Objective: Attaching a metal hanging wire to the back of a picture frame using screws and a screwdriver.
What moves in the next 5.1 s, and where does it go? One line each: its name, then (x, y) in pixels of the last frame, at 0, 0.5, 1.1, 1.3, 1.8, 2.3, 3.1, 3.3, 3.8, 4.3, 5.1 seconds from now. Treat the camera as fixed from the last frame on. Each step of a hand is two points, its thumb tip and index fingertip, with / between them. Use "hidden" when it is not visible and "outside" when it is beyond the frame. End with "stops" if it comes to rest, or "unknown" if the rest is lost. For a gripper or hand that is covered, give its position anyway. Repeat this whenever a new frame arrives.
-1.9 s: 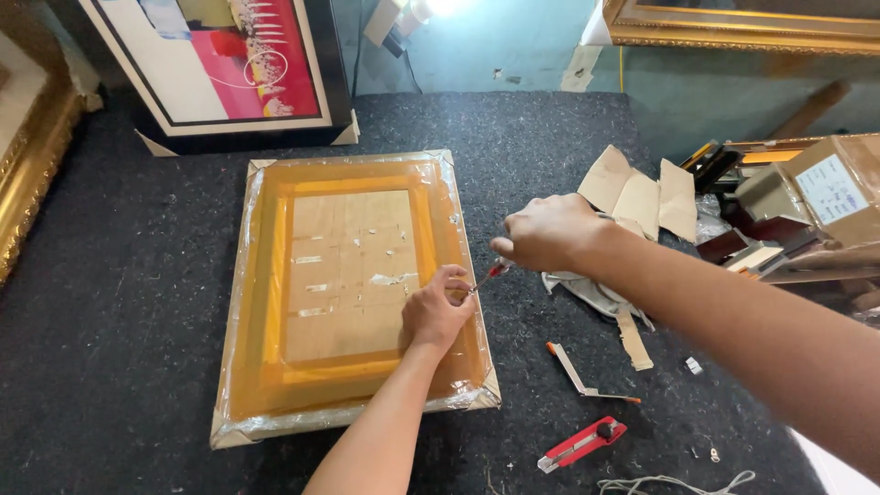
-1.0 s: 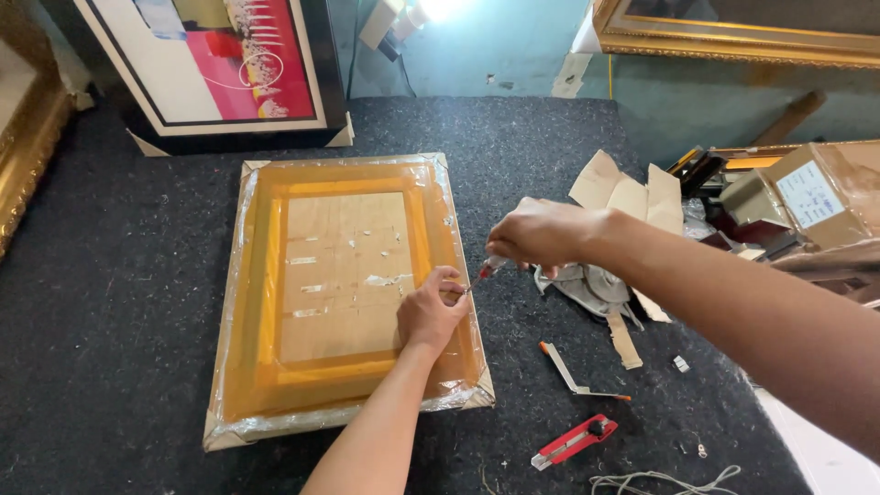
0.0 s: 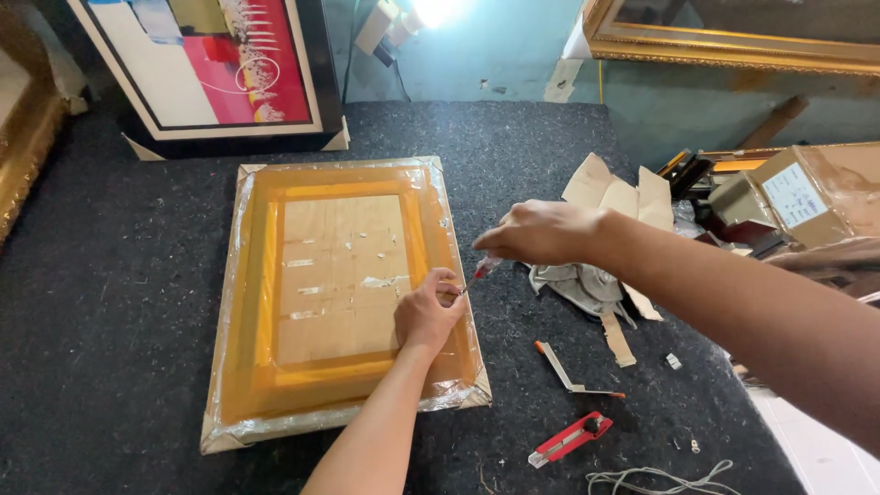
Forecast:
right hand: (496, 254)/(488, 258) (489, 261)/(490, 261) (474, 247)/(492, 256) (488, 253)/(487, 241) (475, 241)/(487, 248) (485, 247)/(490, 255) (481, 258)/(490, 236) (496, 249)/(487, 270) (497, 246)/(494, 255) (504, 238)/(470, 244) (480, 262)/(473, 260)

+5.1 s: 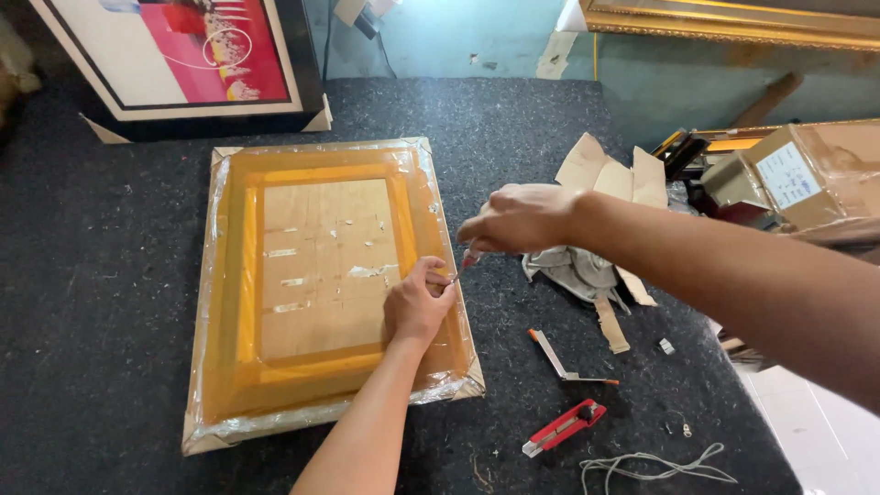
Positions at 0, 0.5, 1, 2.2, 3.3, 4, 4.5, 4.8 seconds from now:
screwdriver with clear and red handle: (467, 260) (466, 262) (468, 261) (501, 286) (715, 417) (720, 399) (691, 399) (683, 366)
small metal ring hanger with screw: (686, 430) (686, 430) (686, 430) (686, 430) hidden (690, 401) (625, 383) (589, 377)
left hand: (449, 289)/(442, 268) (450, 290)/(445, 268) (463, 301)/(448, 267) (469, 306)/(450, 262) (705, 414)/(689, 417) (711, 393)/(707, 386) (646, 386)/(632, 370) (604, 382)/(586, 365)
right hand: (474, 250)/(466, 248) (485, 251)/(476, 253) (495, 246)/(475, 259) (534, 279)/(535, 299) (712, 431)/(719, 439) (706, 421)/(699, 416) (685, 421)/(695, 414) (641, 389)/(652, 390)

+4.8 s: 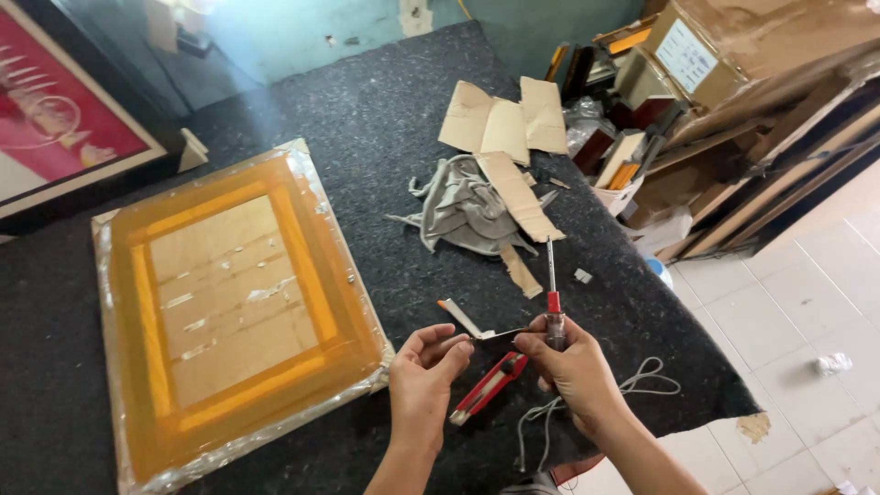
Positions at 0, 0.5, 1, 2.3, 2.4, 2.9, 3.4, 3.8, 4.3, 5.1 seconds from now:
screwdriver with clear and red handle: (554, 302) (334, 364) (209, 389) (133, 390) (138, 390) (153, 388) (151, 402) (193, 359) (308, 348) (132, 431)
taped wooden picture frame: (234, 302) (234, 302) (234, 302) (234, 302) (234, 302) (234, 302) (234, 302) (234, 302) (217, 319) (149, 345)
small metal ring hanger with screw: (469, 340) (287, 402) (156, 436) (89, 423) (86, 424) (94, 424) (87, 428) (126, 404) (133, 411) (142, 397)
left hand: (470, 344)/(456, 331) (259, 420)/(245, 403) (105, 475)/(71, 475) (49, 457)/(4, 468) (37, 463)/outside (43, 461)/(0, 469) (67, 450)/(22, 457) (106, 422)/(78, 421) (120, 422)/(91, 426) (121, 402)/(128, 393)
right hand: (517, 337)/(531, 335) (289, 402)/(309, 397) (164, 430)/(193, 416) (94, 429)/(120, 421) (98, 425)/(123, 419) (105, 428)/(133, 420) (111, 430)/(133, 428) (184, 386)/(191, 393) (302, 349)/(301, 357) (143, 449)/(150, 415)

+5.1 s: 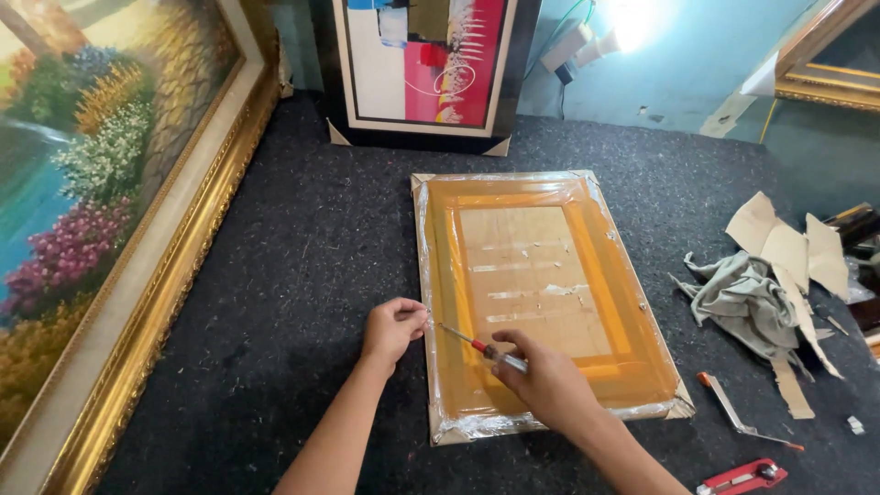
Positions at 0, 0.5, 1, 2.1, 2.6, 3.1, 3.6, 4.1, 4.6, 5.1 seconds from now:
screwdriver with clear and red handle: (480, 346) (474, 331) (471, 331) (459, 300) (456, 303) (455, 305) (452, 301) (448, 301) (440, 296) (437, 297)
right hand: (492, 366)/(492, 341) (487, 350)/(486, 331) (485, 349)/(483, 331) (494, 306)/(468, 299) (490, 314)/(465, 306) (472, 311)/(468, 301) (464, 298)/(464, 278) (468, 296)/(450, 294) (459, 286)/(440, 289) (451, 286)/(434, 296)

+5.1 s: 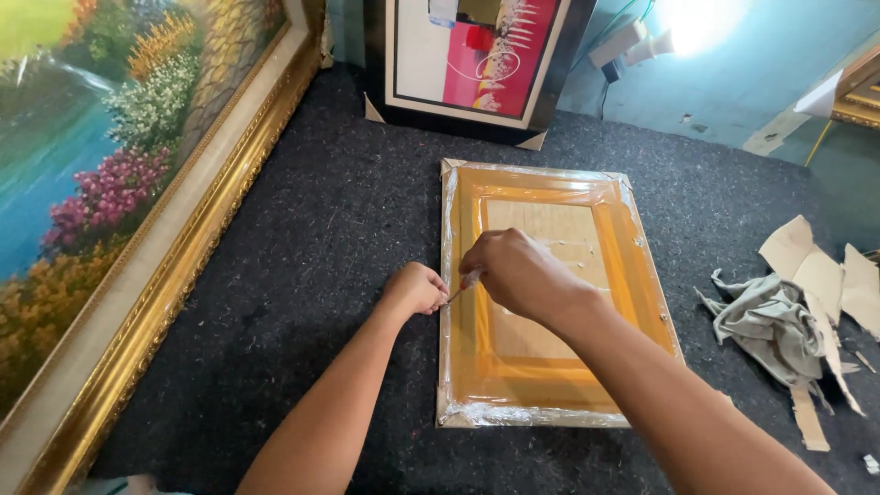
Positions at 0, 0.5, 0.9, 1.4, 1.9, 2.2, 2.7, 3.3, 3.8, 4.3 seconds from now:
left hand: (445, 298)/(447, 293) (442, 303)/(446, 295) (441, 304)/(440, 295) (443, 303)/(446, 294) (445, 303)/(446, 295) (444, 305)/(447, 296) (444, 307)/(448, 297) (454, 311)/(456, 300) stops
right hand: (481, 273)/(463, 281) (475, 259)/(505, 268) (472, 277)/(467, 287) (491, 278)/(481, 284) (506, 283)/(473, 270) (466, 265)/(487, 276) (473, 272)/(493, 286) (485, 284)/(502, 283) (488, 267)/(498, 278) (483, 269)/(493, 284)

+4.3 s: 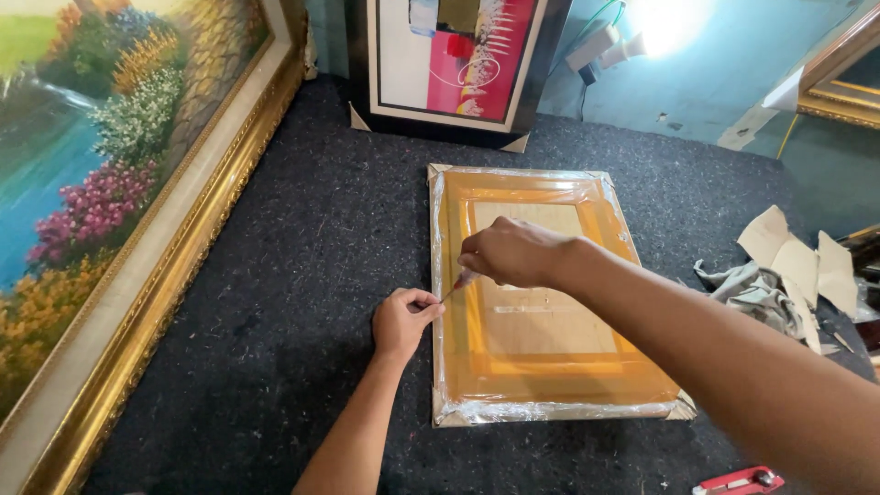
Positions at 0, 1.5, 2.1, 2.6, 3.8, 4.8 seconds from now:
right hand: (462, 262)/(474, 277) (442, 271)/(446, 271) (463, 250)/(472, 259) (456, 244)/(458, 246) (455, 247)/(460, 249) (454, 246)/(460, 254)

